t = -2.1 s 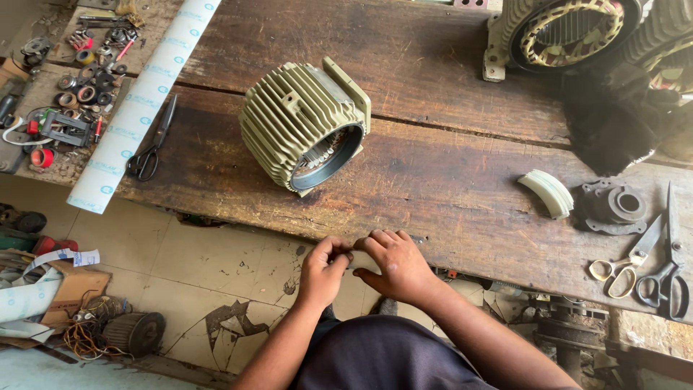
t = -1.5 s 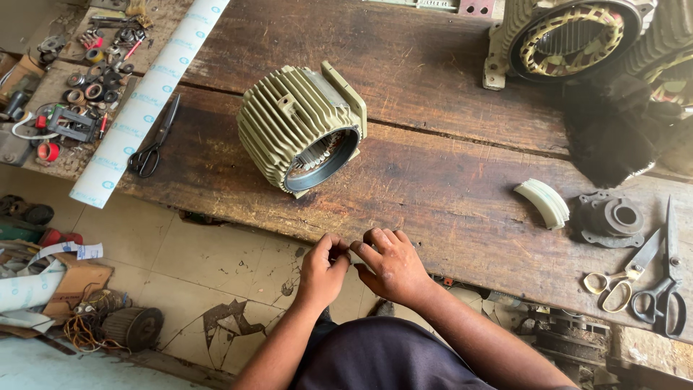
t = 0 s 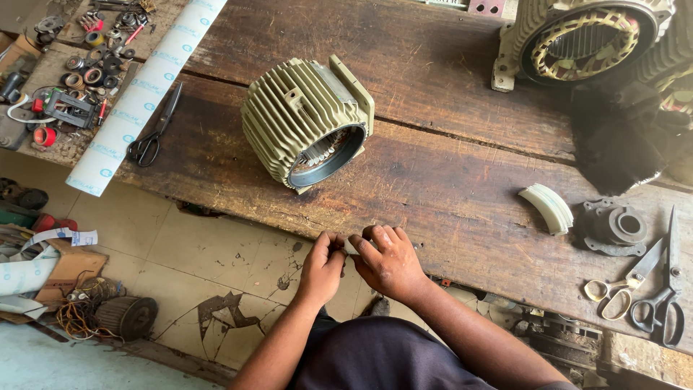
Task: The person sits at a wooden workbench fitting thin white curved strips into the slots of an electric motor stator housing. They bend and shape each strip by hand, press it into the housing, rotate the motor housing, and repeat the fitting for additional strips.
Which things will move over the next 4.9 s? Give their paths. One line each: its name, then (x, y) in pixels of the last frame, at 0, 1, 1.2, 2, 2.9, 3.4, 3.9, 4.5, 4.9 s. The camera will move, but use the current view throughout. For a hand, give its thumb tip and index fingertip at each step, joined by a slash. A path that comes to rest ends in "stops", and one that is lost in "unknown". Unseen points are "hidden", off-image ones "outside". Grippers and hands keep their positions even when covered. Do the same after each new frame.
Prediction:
thin white curved strip: (351, 248) (316, 255) (324, 261) (356, 275) (383, 275) (380, 263) (357, 243) (288, 140) (285, 121)
left hand: (343, 251)/(344, 246) (313, 258)/(314, 253) (318, 262)/(321, 258) (349, 274)/(350, 269) (367, 281)/(369, 267) (365, 267)/(367, 254) (345, 248)/(345, 237) (283, 178)/(282, 157) (292, 158)/(292, 140)
right hand: (359, 260)/(351, 237) (319, 277)/(316, 250) (329, 281)/(324, 257) (361, 294)/(362, 272) (376, 286)/(383, 269) (376, 274)/(382, 255) (356, 252)/(357, 238) (283, 138)/(290, 136) (280, 115)/(287, 112)

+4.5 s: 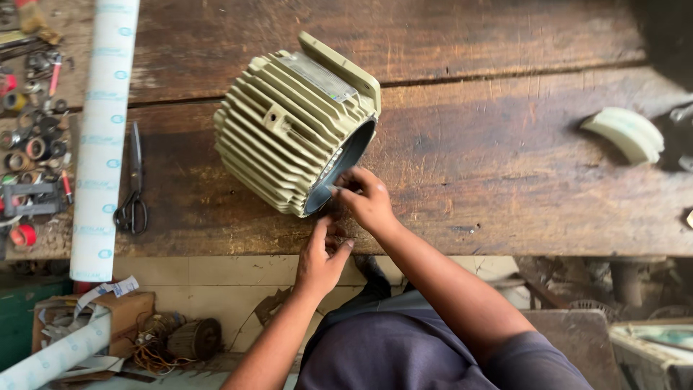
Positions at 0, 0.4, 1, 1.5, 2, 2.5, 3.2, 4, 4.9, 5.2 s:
thin white curved strip: (338, 190) (321, 161) (330, 184) (329, 193) (327, 201) (323, 197) hidden hidden (325, 207) (326, 206)
left hand: (350, 242)/(338, 214) (345, 202)/(334, 177) (349, 237)/(337, 206) (346, 243)/(336, 209) (348, 241)/(333, 208) (348, 243)/(333, 208) (349, 243)/(337, 221) (348, 246)/(334, 210) (352, 245)/(344, 220) (350, 247)/(337, 214)
right hand: (332, 190)/(338, 183) (312, 157)/(318, 147) (325, 185)/(326, 173) (320, 190)/(317, 176) (324, 209)/(324, 189) (325, 211)/(323, 195) (321, 215)/(322, 193) (324, 204)/(326, 200) stops

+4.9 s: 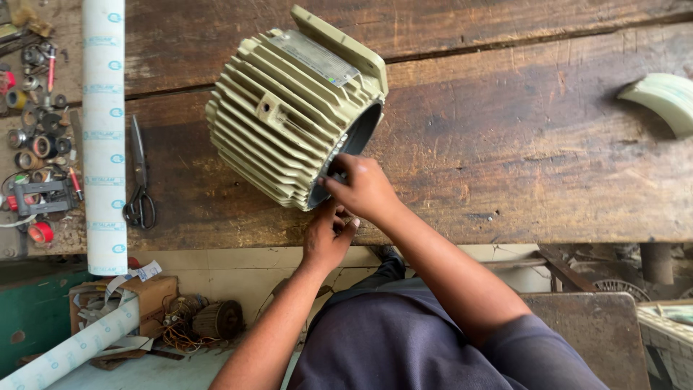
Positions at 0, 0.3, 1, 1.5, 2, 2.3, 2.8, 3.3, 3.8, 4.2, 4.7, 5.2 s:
thin white curved strip: (328, 179) (329, 178) (330, 176) hidden hidden hidden (336, 175) hidden hidden hidden (329, 175) (343, 176)
left hand: (360, 218)/(349, 191) (357, 220)/(342, 186) (359, 222)/(345, 187) (358, 222)/(346, 186) (360, 224)/(351, 199) (358, 224)/(349, 202) (358, 220)/(348, 195) (356, 219)/(345, 195) (358, 220)/(349, 200) (360, 216)/(349, 197) (364, 216)/(352, 197) (381, 218)/(370, 200)
right hand: (323, 177)/(328, 165) (326, 176)/(327, 168) (327, 179)/(330, 167) (333, 182)/(332, 174) (326, 176)/(334, 171) (323, 175)/(333, 173) (328, 177)/(334, 165) (324, 175)/(328, 169) (326, 173)/(334, 168) (326, 170)/(330, 166) (327, 170)/(332, 164) (336, 170)/(349, 165)

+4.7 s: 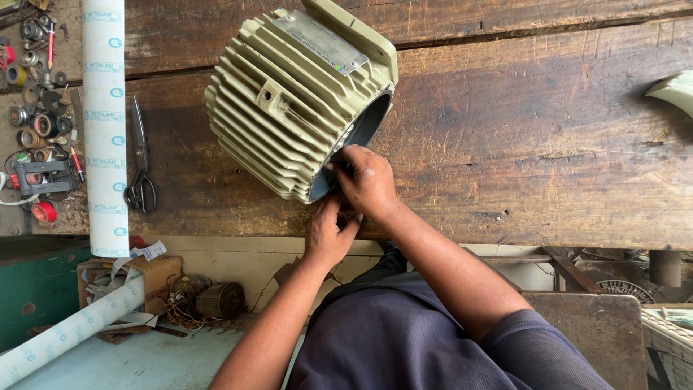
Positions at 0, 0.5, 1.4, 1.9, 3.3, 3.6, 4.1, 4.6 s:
thin white curved strip: (329, 167) (343, 169) hidden hidden hidden hidden hidden hidden
left hand: (365, 210)/(353, 190) (383, 214)/(371, 194) (256, 78)/(276, 70) (309, 145)/(334, 122) (304, 175)/(332, 159) (294, 174)/(318, 165) (232, 207)/(242, 208) (315, 294)/(329, 232)
right hand: (327, 162)/(333, 155) (336, 163)/(351, 157) (393, 179)/(395, 162) (252, 97)/(277, 93) (292, 138)/(316, 151) outside (357, 269)/(367, 259) (350, 256)/(348, 239)

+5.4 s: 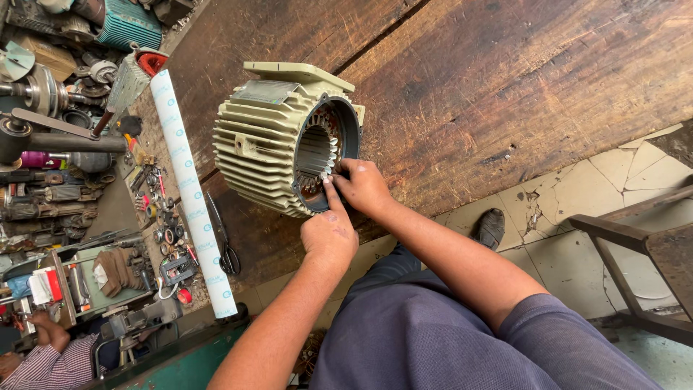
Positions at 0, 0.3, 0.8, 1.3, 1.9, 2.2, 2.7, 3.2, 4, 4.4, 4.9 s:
left hand: (346, 231)/(319, 178) (348, 234)/(319, 178) (351, 235)/(320, 181) (351, 234)/(320, 179) (353, 231)/(323, 176) (338, 252)/(339, 223) (259, 149)/(267, 138) (309, 148)/(323, 128) (317, 164)/(324, 139) (318, 167)/(322, 152) (314, 163)/(322, 148)
right hand: (328, 174)/(335, 171) (330, 174)/(336, 171) (330, 169)/(338, 166) (330, 172)/(338, 169) (330, 172)/(339, 169) (339, 181)/(345, 176) (214, 150)/(200, 142) (252, 122)/(260, 118) (287, 127)/(296, 134) (286, 132)/(296, 140) (192, 117)/(189, 111)

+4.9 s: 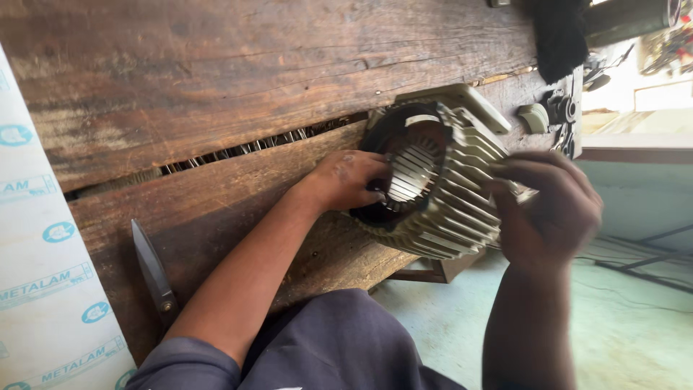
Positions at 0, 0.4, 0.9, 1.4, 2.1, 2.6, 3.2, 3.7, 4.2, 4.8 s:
thin white curved strip: hidden hidden hidden hidden hidden hidden (534, 107) (545, 110) (480, 175) (447, 222)
left hand: (380, 197)/(386, 182) (336, 179)/(332, 157) (227, 224)/(220, 234) (389, 252)/(377, 212) (380, 237)/(380, 194) (400, 238)/(398, 203) (508, 192)/(502, 178) (502, 173)/(495, 160) (459, 175)/(459, 177) (431, 227)/(427, 222)
right hand: (494, 175)/(500, 170) (441, 195)/(441, 177) (370, 204)/(367, 196) (375, 211)/(375, 202) (411, 217)/(410, 195) (443, 205)/(442, 177) (531, 121)/(533, 114) (542, 118)/(548, 118) (499, 183)/(504, 181) (465, 230)/(469, 219)

